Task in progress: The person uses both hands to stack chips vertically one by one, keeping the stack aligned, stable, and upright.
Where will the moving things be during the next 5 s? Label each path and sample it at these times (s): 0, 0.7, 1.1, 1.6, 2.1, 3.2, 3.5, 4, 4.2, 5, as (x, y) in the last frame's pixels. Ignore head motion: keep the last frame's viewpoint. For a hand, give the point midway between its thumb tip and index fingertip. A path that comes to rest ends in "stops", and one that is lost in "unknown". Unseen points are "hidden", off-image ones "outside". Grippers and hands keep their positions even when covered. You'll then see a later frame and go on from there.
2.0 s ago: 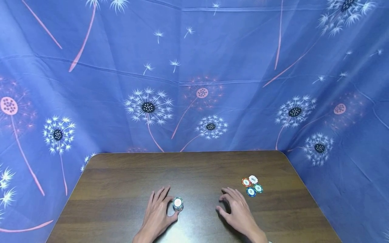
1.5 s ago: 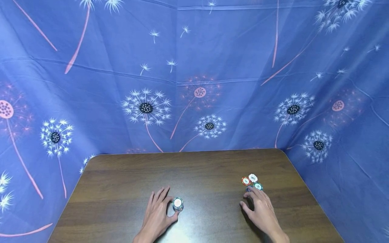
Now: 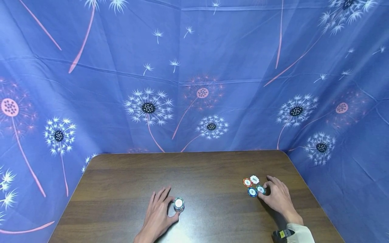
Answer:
green poker chip: (261, 190) (265, 197) (264, 205) (244, 209) (224, 210) (182, 203) (180, 202) stops
right hand: (267, 194) (271, 202) (271, 210) (251, 214) (229, 214) (186, 206) (184, 206) (183, 205) (188, 201) (234, 209)

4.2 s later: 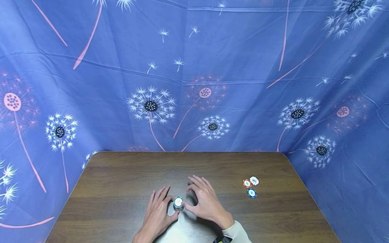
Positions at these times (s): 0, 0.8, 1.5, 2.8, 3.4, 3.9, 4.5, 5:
blue poker chip: (252, 193) (252, 193) (252, 193) (252, 193) (252, 196) (255, 200) (253, 203) (228, 203)
right hand: (189, 200) (234, 209) (258, 201) (259, 197) (259, 201) (261, 206) (260, 208) (235, 207)

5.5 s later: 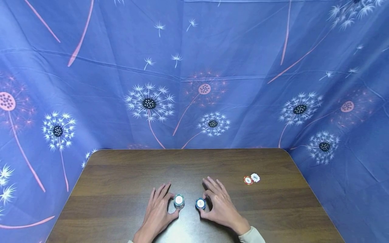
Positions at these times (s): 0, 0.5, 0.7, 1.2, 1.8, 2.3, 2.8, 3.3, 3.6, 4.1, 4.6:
blue poker chip: (201, 204) (185, 199) (182, 199) stops
white poker chip: (255, 178) (255, 178) (255, 178) (255, 178) (255, 178) (255, 178) (255, 178) (256, 177) (256, 178) (256, 179) (258, 185)
right hand: (206, 207) (191, 203) (187, 203) (185, 202) (220, 200) (250, 200) (263, 186) (263, 181) (263, 180) (263, 183) (265, 189)

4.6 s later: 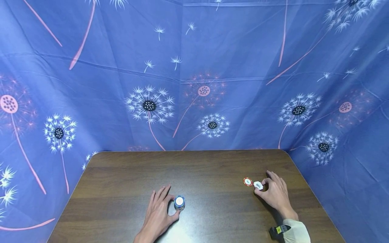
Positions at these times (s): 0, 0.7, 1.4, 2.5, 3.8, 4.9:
white poker chip: (258, 186) (254, 198) (224, 205) (183, 199) (179, 200) (179, 200)
right hand: (265, 190) (260, 203) (229, 209) (188, 204) (217, 204) (252, 189)

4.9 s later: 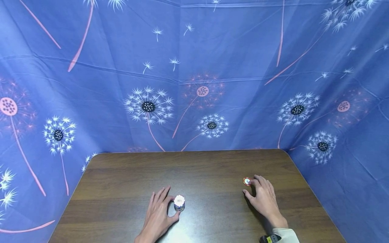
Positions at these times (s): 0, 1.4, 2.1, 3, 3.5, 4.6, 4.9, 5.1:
red poker chip: (247, 181) (247, 182) (247, 182) (247, 183) (248, 186) (220, 191) (202, 194) (192, 196)
right hand: (252, 189) (255, 186) (254, 187) (254, 187) (255, 190) (227, 195) (208, 199) (198, 200)

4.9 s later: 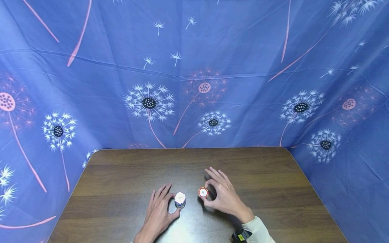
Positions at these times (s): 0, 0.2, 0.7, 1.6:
red poker chip: (203, 192) (193, 194) (183, 195) (180, 197)
right hand: (209, 197) (199, 198) (188, 199) (185, 200)

